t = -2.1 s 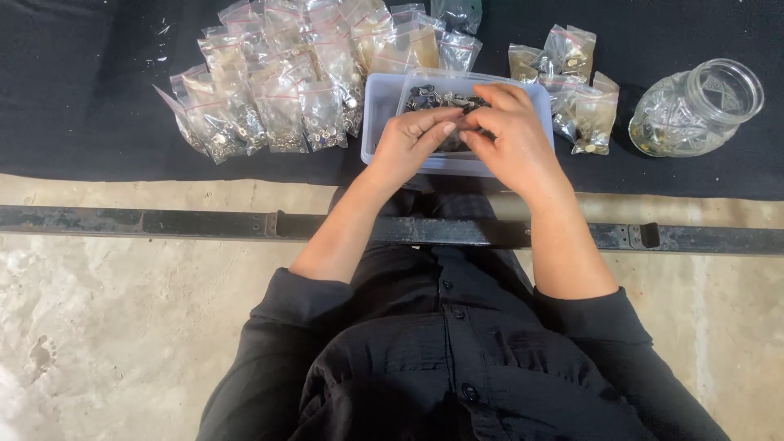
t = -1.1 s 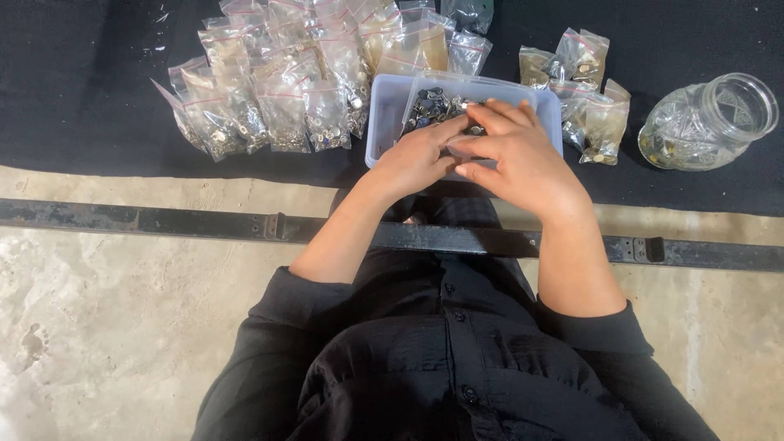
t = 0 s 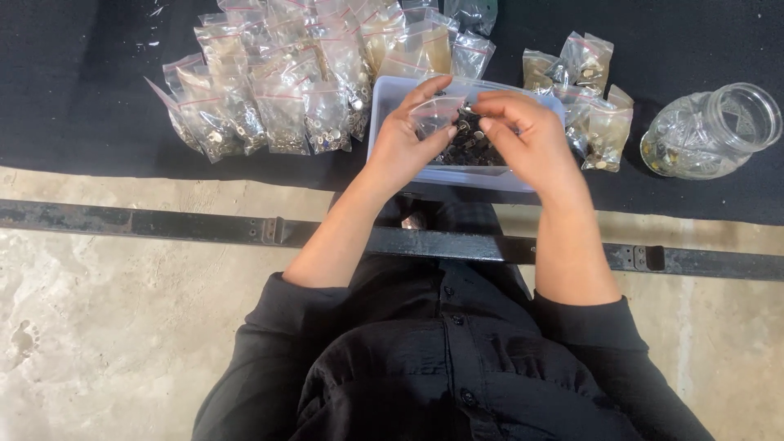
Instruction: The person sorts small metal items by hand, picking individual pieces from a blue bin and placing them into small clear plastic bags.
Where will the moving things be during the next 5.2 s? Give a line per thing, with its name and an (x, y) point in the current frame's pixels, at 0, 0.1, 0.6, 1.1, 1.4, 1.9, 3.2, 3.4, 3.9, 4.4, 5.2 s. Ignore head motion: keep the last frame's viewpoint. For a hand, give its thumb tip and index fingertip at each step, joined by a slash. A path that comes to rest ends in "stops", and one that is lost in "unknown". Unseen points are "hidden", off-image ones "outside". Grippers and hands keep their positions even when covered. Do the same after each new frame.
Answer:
small clear zip bag for metal clips: (435, 116) (443, 117) (453, 134) (454, 145) (463, 145) (463, 148) (464, 144) (463, 145) (449, 124) (453, 128) (455, 132)
left hand: (452, 128)/(460, 101) (458, 133)/(470, 113) (468, 154)/(466, 85) (463, 164)/(477, 93) (459, 163)/(478, 101) (467, 154)/(479, 98) (463, 158)/(483, 143) (464, 159)/(484, 140) (445, 129)/(453, 97) (448, 141)/(460, 105) (450, 146)/(464, 110)
right hand: (485, 123)/(475, 110) (487, 115)/(473, 107) (473, 142)/(458, 127) (471, 147)/(459, 123) (480, 139)/(471, 115) (486, 154)/(480, 147) (474, 161)/(479, 165) (478, 163)/(468, 154) (530, 134)/(523, 138) (526, 128)/(527, 138) (473, 116)/(468, 119)

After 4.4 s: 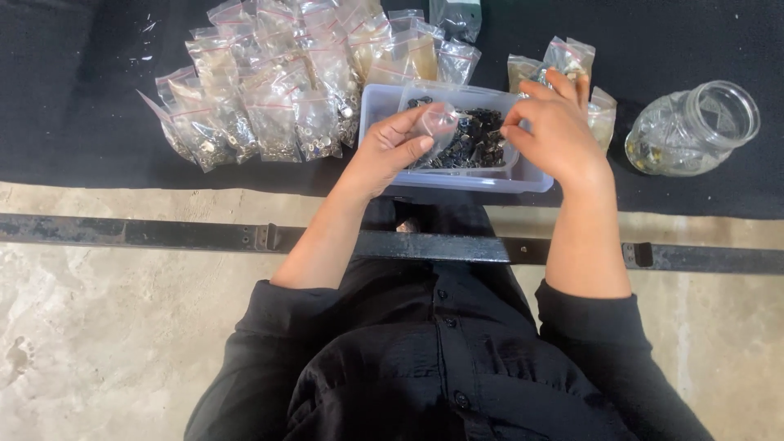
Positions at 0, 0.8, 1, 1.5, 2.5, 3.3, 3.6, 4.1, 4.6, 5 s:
left hand: (431, 142)/(442, 107) (434, 147)/(446, 112) (428, 139)/(442, 106) (430, 141)/(442, 106) (427, 142)/(441, 108) (426, 136)/(438, 105) (427, 137)/(441, 106) (426, 140)/(441, 106) (426, 142)/(440, 108) (446, 164)/(446, 100)
right hand: (508, 129)/(510, 139) (455, 118)/(450, 120) (479, 117)/(480, 121) (469, 126)/(477, 136) (442, 119)/(444, 135) (443, 124)/(451, 83) (444, 142)/(449, 102) (475, 107)/(474, 106) (449, 120)/(446, 127) (446, 129)/(453, 134)

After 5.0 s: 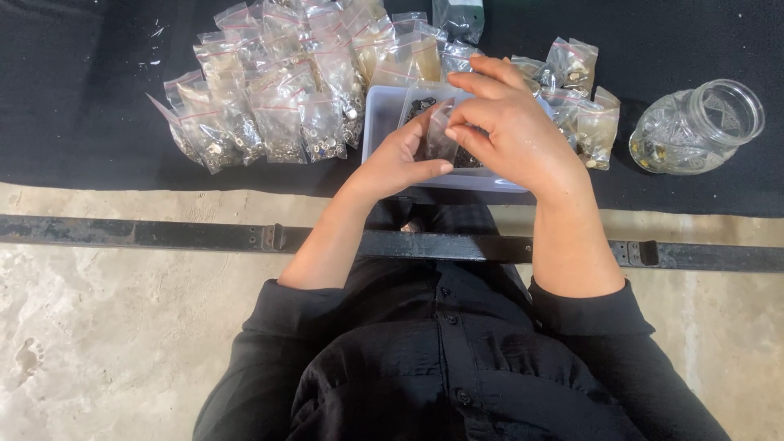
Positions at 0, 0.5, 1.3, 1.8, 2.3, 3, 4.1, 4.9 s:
small clear zip bag for metal clips: (440, 135) (442, 128) (406, 106) (413, 117) (418, 117) (446, 133) (438, 134) (405, 108)
long silver metal clip: hidden hidden hidden hidden hidden (479, 115) (450, 126) hidden
left hand: (451, 165)/(451, 102) (450, 153)/(458, 115) (425, 127)/(419, 88) (425, 137)/(421, 91) (427, 140)/(420, 92) (433, 153)/(440, 104) (434, 154)/(438, 99) (421, 129)/(416, 91)
right hand: (451, 131)/(458, 135) (461, 118)/(465, 111) (473, 122)/(462, 111) (497, 135)/(486, 139) (440, 137)/(449, 138) (489, 116)/(501, 107) (468, 120)/(466, 120) (438, 146)/(439, 138)

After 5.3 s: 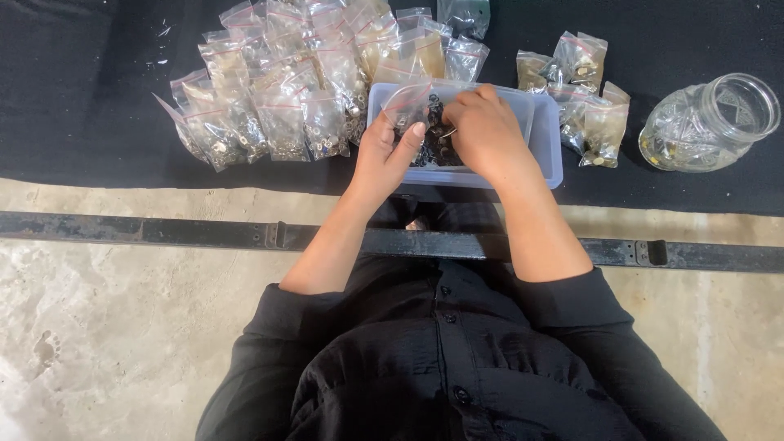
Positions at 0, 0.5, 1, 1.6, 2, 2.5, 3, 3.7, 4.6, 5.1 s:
small clear zip bag for metal clips: (408, 107) (408, 112) (438, 128) (446, 140) (443, 144) (441, 134) (417, 113) (426, 105) (452, 130) (446, 131)
thin metal clip: hidden hidden (470, 110) (457, 132) (447, 143) hidden hidden hidden hidden hidden
dark metal clip: hidden hidden hidden hidden hidden hidden hidden hidden (482, 103) (460, 117)
left hand: (423, 122)/(423, 92) (412, 120)/(423, 100) (441, 146)/(438, 115) (449, 158)/(445, 128) (451, 158)/(447, 129) (452, 165)/(430, 150) (435, 134)/(425, 109) (445, 126)/(420, 86) (454, 152)/(442, 114) (453, 150)/(442, 106)
right hand: (456, 137)/(452, 128) (441, 144)/(445, 139) (471, 111)/(471, 110) (478, 121)/(476, 121) (457, 137)/(460, 138) (453, 128)/(456, 132) (488, 88)/(478, 72) (459, 112)/(463, 120) (487, 101)/(492, 89) (465, 111)/(461, 106)

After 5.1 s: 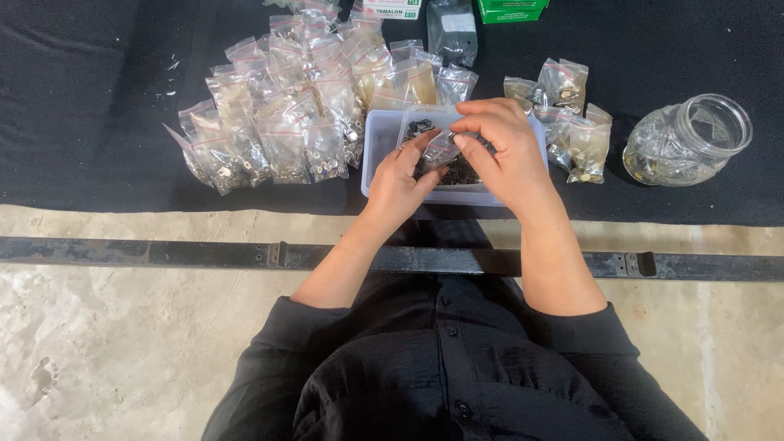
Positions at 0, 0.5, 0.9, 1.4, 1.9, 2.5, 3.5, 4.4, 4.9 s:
small clear zip bag for metal clips: (440, 151) (433, 148) (440, 141) (500, 135) (620, 65) (600, 95) (611, 103) stops
small clear zip bag with red strip: hidden hidden hidden hidden (549, 78) (549, 78) (564, 67) (442, 139) (435, 153)
left hand: (447, 169)/(436, 128) (447, 167)/(431, 131) (449, 166)/(431, 131) (448, 179)/(444, 133) (450, 180)/(454, 152) (451, 179)/(455, 153) (453, 182)/(457, 154) (458, 159)/(451, 118) (451, 164)/(449, 144)
right hand: (457, 133)/(453, 128) (451, 140)/(442, 125) (442, 152)/(445, 119) (524, 106)/(516, 103) (647, 59)/(640, 46) (627, 81)/(632, 54) (580, 58)/(583, 52) (465, 118)/(465, 117) (448, 139)/(452, 130)

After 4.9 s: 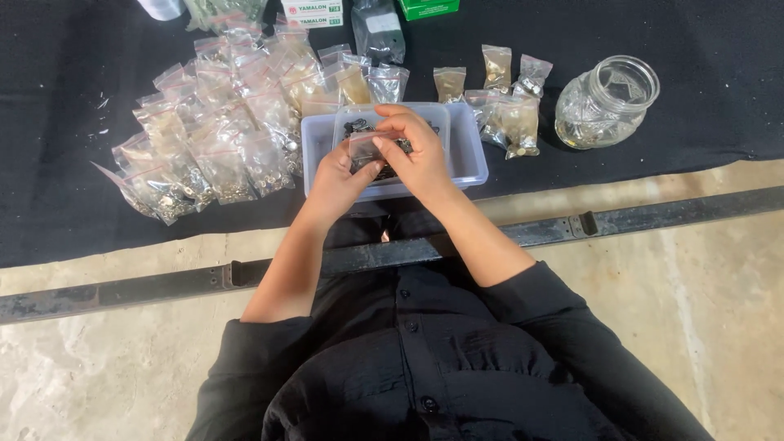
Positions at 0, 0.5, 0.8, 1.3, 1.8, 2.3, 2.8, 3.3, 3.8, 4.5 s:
small clear zip bag with red strip: (369, 151) (362, 148) (359, 149) (360, 149) (360, 150) (360, 154) (367, 150) (348, 145) (355, 141) (359, 141)
zip bag of gold metal pieces: (496, 69) (496, 69) (496, 69) (496, 69) (496, 69) (494, 64) (514, 63) (488, 87) (486, 83) (505, 63)
yellowish zip bag of metal pieces: (521, 126) (521, 126) (521, 126) (513, 120) (503, 129) (502, 146) stops
left hand: (384, 159)/(380, 139) (377, 159)/(372, 134) (378, 161)/(373, 136) (371, 162)/(369, 137) (372, 164)/(372, 135) (372, 167)/(370, 134) (373, 163)/(384, 138) (343, 138)/(364, 124) (354, 128)/(371, 125) (327, 128)/(370, 118)
right hand: (375, 135)/(377, 125) (392, 132)/(388, 123) (394, 141)/(395, 112) (505, 148)/(509, 125) (533, 126)/(529, 112) (490, 70)/(511, 56) (528, 56)/(525, 37) (516, 73)/(503, 64) (495, 78)/(493, 80) (523, 45)/(529, 54)

